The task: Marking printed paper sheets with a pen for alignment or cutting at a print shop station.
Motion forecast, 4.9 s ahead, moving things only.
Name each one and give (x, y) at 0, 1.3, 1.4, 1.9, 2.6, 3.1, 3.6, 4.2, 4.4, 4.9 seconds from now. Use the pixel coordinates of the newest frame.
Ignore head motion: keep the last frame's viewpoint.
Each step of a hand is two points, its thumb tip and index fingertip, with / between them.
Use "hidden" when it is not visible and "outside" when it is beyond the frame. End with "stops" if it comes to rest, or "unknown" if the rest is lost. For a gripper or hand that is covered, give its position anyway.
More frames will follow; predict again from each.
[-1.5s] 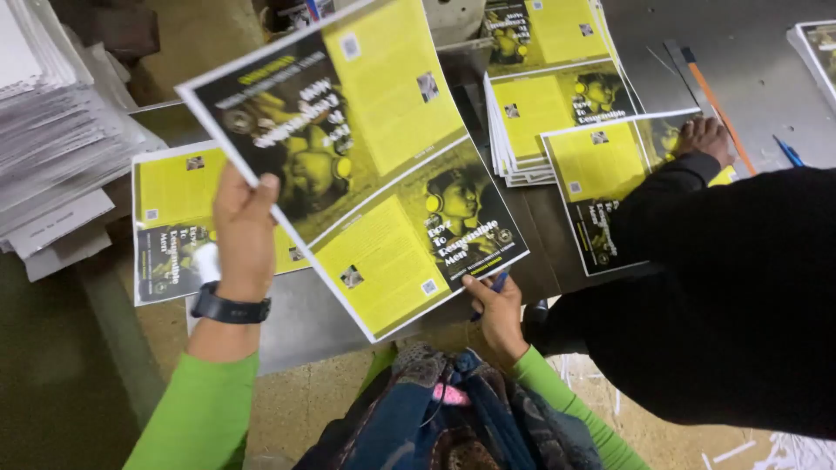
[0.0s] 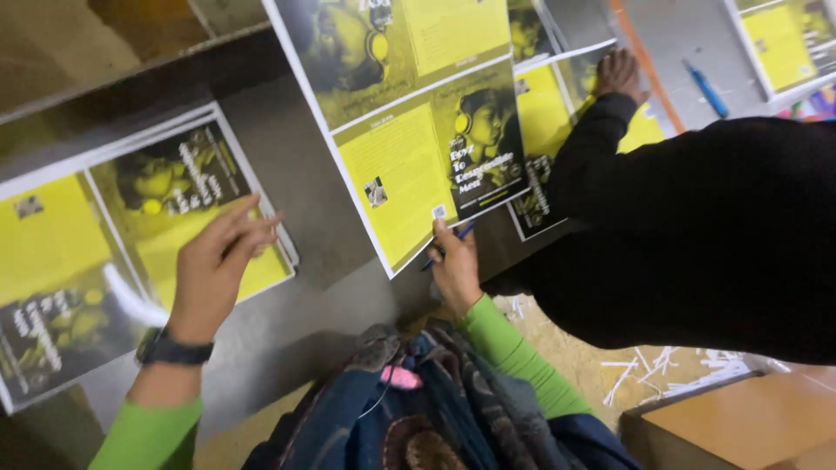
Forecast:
yellow and black printed cover sheet: (418, 91) (487, 21) (496, 23) (464, 16) stops
yellow and black printed cover sheet: (111, 248) (111, 248) (111, 248) (91, 253) (214, 276) (258, 252) (194, 273) (161, 281) (166, 279) (180, 272)
blue pen-like cutter: (457, 238) (535, 99) (544, 107) (482, 138) (404, 243) (441, 224) (421, 241) (411, 252) (414, 252) (419, 243)
left hand: (260, 234)/(257, 192) (266, 288)/(244, 239) (269, 276)/(242, 233) (264, 280)/(262, 268) (195, 310)/(166, 291) (139, 326)/(101, 319) (27, 381)/(10, 418) outside outside (9, 428)/outside
right hand: (437, 221)/(445, 224) (519, 125)/(523, 119) (507, 139)/(511, 136) (456, 145)/(477, 132) (367, 257)/(367, 244) (413, 234)/(417, 226) (394, 236)/(385, 233) (386, 256)/(375, 250) (390, 255)/(383, 248) (387, 261)/(390, 232)

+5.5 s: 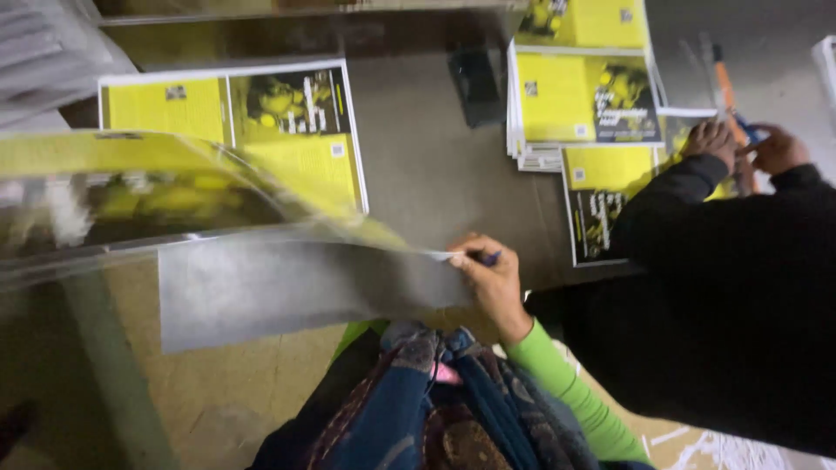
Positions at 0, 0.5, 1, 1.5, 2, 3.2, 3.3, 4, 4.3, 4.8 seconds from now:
yellow and black printed cover sheet: (222, 189) (357, 174) (342, 141) stops
blue pen-like cutter: (485, 258) (510, 253) (520, 252) (453, 177) (448, 177) (487, 259) (490, 265) (484, 251) (479, 245) (496, 278)
left hand: (52, 225)/(73, 164) (397, 202)/(402, 172) (424, 239)/(431, 182) (422, 230)/(434, 173) (424, 251)/(436, 179) (450, 242)/(433, 173) stops
right hand: (449, 259)/(455, 251) (475, 244)/(482, 245) (509, 267)/(518, 248) (452, 186)/(454, 170) (450, 185)/(447, 172) (486, 267)/(483, 254) (488, 271)/(484, 258) (484, 259)/(481, 240) (478, 251)/(474, 235) (492, 285)/(488, 270)

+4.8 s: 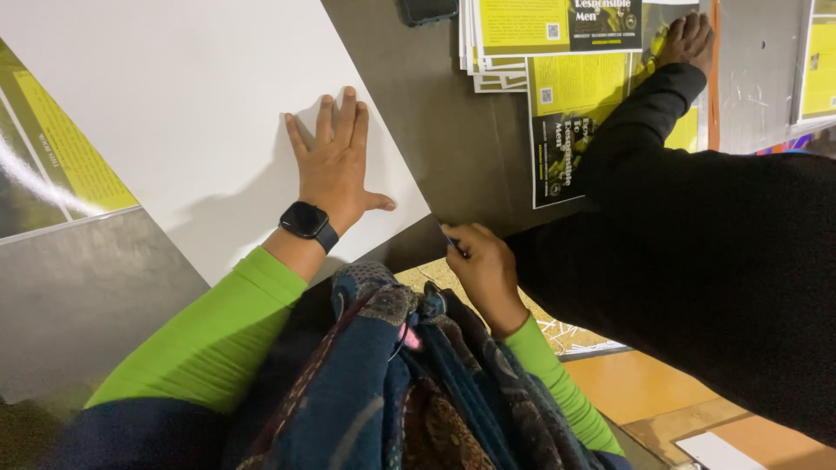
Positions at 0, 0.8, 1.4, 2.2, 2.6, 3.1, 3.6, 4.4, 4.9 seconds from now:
yellow and black printed cover sheet: (216, 78) (253, 185) (282, 239) (256, 354) (233, 329) (205, 301) (321, 153) (240, 91) (131, 99)
blue pen-like cutter: (452, 240) (459, 268) (439, 240) (475, 164) (512, 266) (460, 254) (507, 203) (502, 213) (465, 221)
left hand: (391, 207)/(362, 113) (390, 308)/(399, 261) (403, 332)/(403, 327) outside unknown
right hand: (447, 248)/(442, 230) (431, 274)/(436, 269) (410, 252)/(412, 249) (460, 156)/(457, 166) (486, 294)/(494, 256) (420, 263)/(411, 239) (468, 195)/(485, 204) (463, 197)/(476, 208) (421, 221)/(447, 224)

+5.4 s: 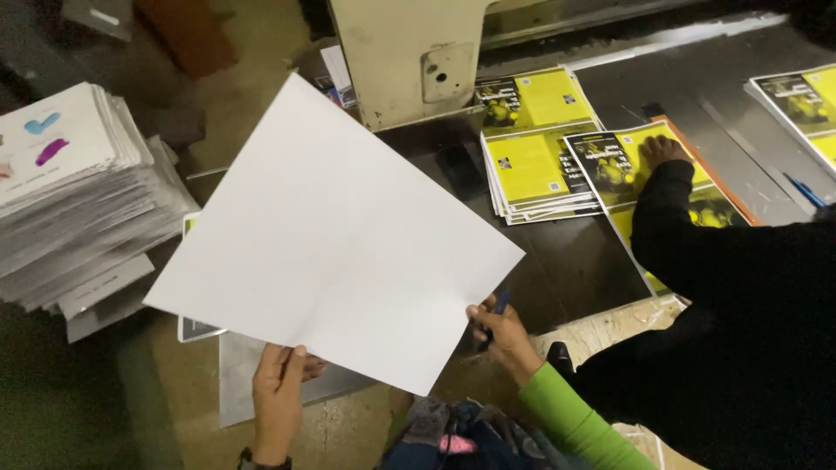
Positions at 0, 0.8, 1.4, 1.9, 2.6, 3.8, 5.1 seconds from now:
yellow and black printed cover sheet: (340, 242) (394, 245) (356, 204) (287, 227) (287, 240) (353, 258) (353, 258)
blue pen-like cutter: (498, 309) (522, 310) (536, 309) (493, 309) (498, 263) (491, 308) (488, 342)
left hand: (303, 351)/(307, 357) (327, 358)/(361, 323) (254, 278)/(257, 261) (219, 295)/(225, 294) (209, 310)/(213, 343) (451, 324)/(460, 299) (460, 320)/(465, 294)
right hand: (469, 311)/(490, 315) (495, 308)/(514, 310) (513, 295)/(506, 280) (468, 300)/(452, 286) (455, 262)/(463, 265) (491, 316)/(494, 303) (487, 350)/(486, 336)

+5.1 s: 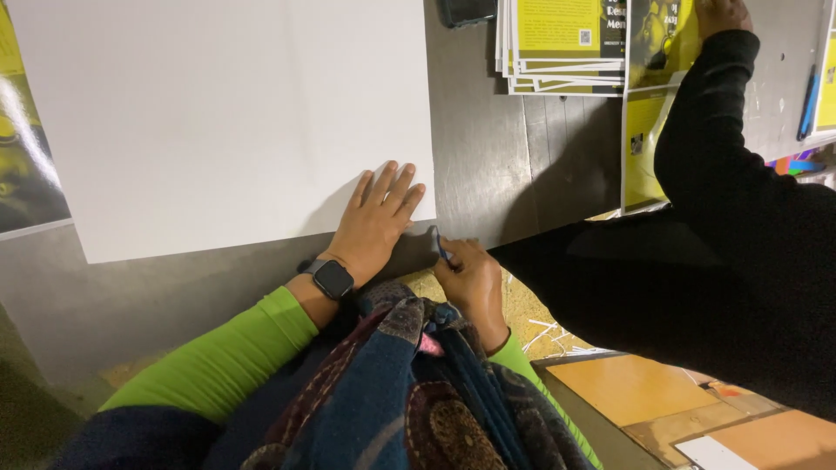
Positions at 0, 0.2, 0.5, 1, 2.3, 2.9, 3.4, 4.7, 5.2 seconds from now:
yellow and black printed cover sheet: (242, 104) (242, 104) (258, 119) (312, 114) (476, 312) (503, 144) (449, 192) outside outside
blue pen-like cutter: (443, 251) (456, 243) (473, 210) (477, 265) (581, 279) (586, 245) (565, 241) (570, 121) (581, 55)
left hand: (411, 219)/(424, 186) (412, 222)/(416, 193) (414, 234)/(418, 220) (416, 247)/(422, 234) (578, 403)/(572, 388) (318, 258)/(254, 192) (253, 239)/(169, 146) (467, 109)/(454, 65) (223, 193)/(210, 158)
right hand: (441, 261)/(441, 241) (448, 252)/(456, 245) (460, 206)/(451, 207) (456, 276)/(455, 281) (554, 263)/(564, 261) (553, 230)/(555, 228) (531, 231)/(542, 233) (548, 93)/(554, 93) (553, 59)/(566, 61)

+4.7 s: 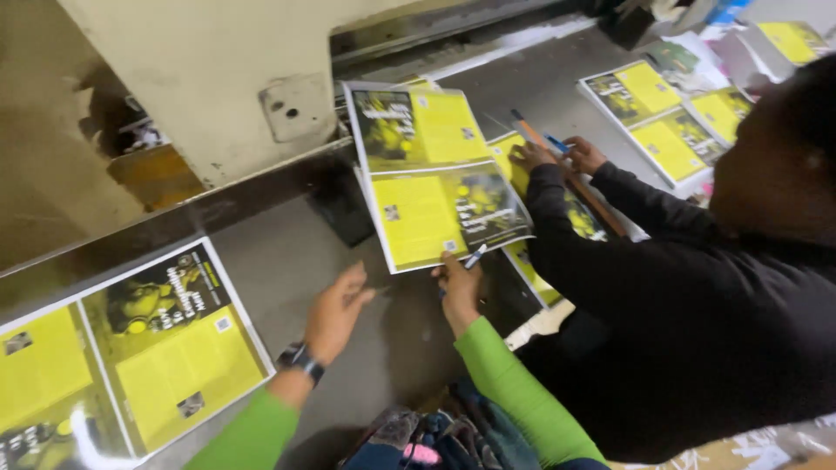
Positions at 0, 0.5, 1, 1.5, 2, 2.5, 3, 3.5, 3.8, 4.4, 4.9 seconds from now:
yellow and black printed cover sheet: (431, 170) (420, 155) (403, 161) stops
yellow and black printed cover sheet: (104, 372) (104, 372) (104, 372) (104, 372) (111, 378) (152, 390) (193, 394) (199, 391) (217, 377) (271, 338) (266, 311)
blue pen-like cutter: (469, 261) (469, 215) (468, 262) (417, 327) (396, 347) (336, 363) (379, 354) (388, 345) (396, 337) (435, 317) (427, 314)
left hand: (369, 290)/(353, 268) (220, 421)/(209, 397) (221, 412)/(204, 383) (219, 402)/(218, 382) (203, 405)/(197, 400) (267, 425)/(267, 419) outside outside outside outside outside/(54, 468)
right hand: (442, 252)/(448, 250) (453, 226)/(462, 223) (446, 265)/(453, 267) (391, 331)/(394, 325) (371, 357)/(371, 353) (307, 367)/(303, 371) (348, 374)/(345, 367) (360, 362)/(359, 358) (372, 351)/(370, 344) (406, 331)/(411, 321) (395, 321)/(399, 314)

